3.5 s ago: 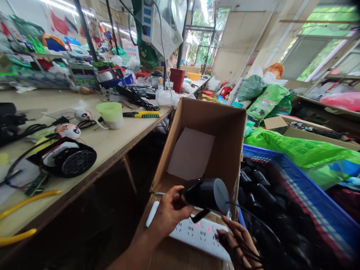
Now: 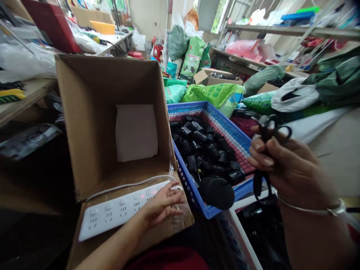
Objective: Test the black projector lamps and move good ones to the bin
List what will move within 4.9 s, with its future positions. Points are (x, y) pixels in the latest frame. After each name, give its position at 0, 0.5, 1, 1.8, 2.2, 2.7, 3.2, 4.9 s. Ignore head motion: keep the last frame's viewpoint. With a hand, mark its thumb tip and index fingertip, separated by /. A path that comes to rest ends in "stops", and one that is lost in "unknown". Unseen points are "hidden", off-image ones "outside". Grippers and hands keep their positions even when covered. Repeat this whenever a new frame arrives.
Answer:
black projector lamp: (217, 192) (181, 209) (170, 239) (169, 237) (142, 193) (137, 176) (143, 172) (162, 197)
left hand: (183, 194)/(183, 185) (167, 193)/(165, 187) (154, 255)/(155, 227) (148, 253)/(155, 237) (117, 216)/(116, 203) (116, 199)/(113, 189) (121, 187)/(120, 176) (151, 231)/(135, 192)
right hand: (268, 141)/(259, 131) (191, 219)/(190, 183) (175, 263)/(169, 216) (181, 211)/(178, 197) (175, 188)/(176, 187) (160, 195)/(157, 195) (160, 197)/(157, 197) (176, 208)/(170, 185)

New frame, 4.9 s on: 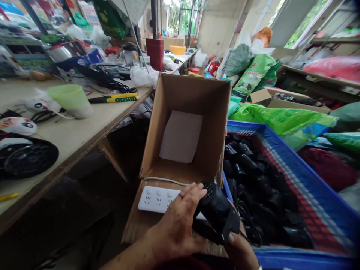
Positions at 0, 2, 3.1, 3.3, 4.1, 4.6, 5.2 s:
black projector lamp: hidden (247, 192) (247, 200) (214, 193) (190, 166) (188, 164) (185, 163)
left hand: (209, 236)/(207, 193) (219, 196)/(214, 192) (233, 208)/(226, 200) (207, 199)/(200, 191) (176, 178)/(170, 168) unknown
right hand: (231, 229)/(221, 201) (254, 186)/(248, 190) (238, 205)/(264, 191) (236, 223)/(240, 226) (207, 198)/(208, 195) unknown

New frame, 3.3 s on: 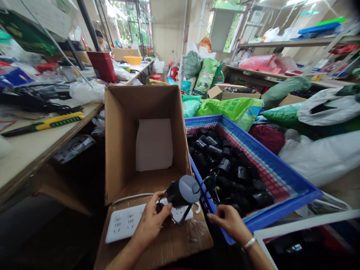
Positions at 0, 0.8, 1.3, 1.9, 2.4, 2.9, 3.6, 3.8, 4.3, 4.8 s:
black projector lamp: (183, 192) (153, 174) (151, 173) (148, 173) (147, 169) (141, 172) (141, 178) (147, 180) (162, 189) (172, 200)
left hand: (172, 202)/(168, 196) (132, 194)/(128, 185) unknown
right hand: (207, 213)/(212, 213) (178, 200)/(180, 195) unknown

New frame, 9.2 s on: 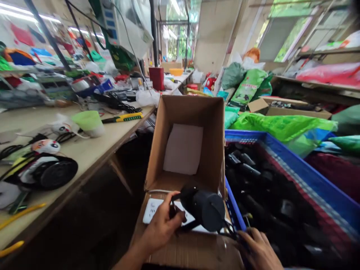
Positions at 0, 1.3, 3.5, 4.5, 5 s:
black projector lamp: (203, 207) (184, 188) (199, 194) (218, 228) outside
left hand: (184, 210)/(181, 194) (171, 192)/(169, 181) (181, 193)/(180, 183) (197, 241)/(205, 202) outside/(241, 231)

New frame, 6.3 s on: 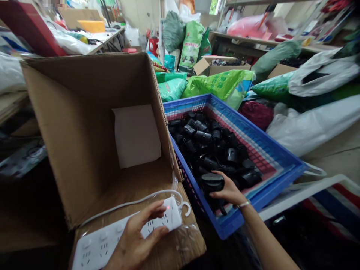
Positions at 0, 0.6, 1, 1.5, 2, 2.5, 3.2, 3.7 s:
black projector lamp: (213, 187) (190, 230) (186, 212) (170, 215) (194, 227) (183, 203) (160, 167) (148, 190)
black projector lamp: hidden hidden hidden (216, 211) (224, 214) (237, 226) (237, 226) hidden
left hand: (163, 224)/(163, 201) (188, 254)/(185, 232) (167, 233)/(171, 218) (158, 230)/(161, 210) (177, 230)/(182, 213) (174, 219)/(172, 205) (143, 190)/(138, 178) (100, 232)/(100, 211)
right hand: (209, 194)/(211, 172) (196, 262)/(186, 194) (184, 223)/(195, 192) (222, 212)/(216, 187) (238, 200)/(246, 172) (211, 226)/(211, 231) (249, 194)/(245, 189) (181, 206)/(182, 203)

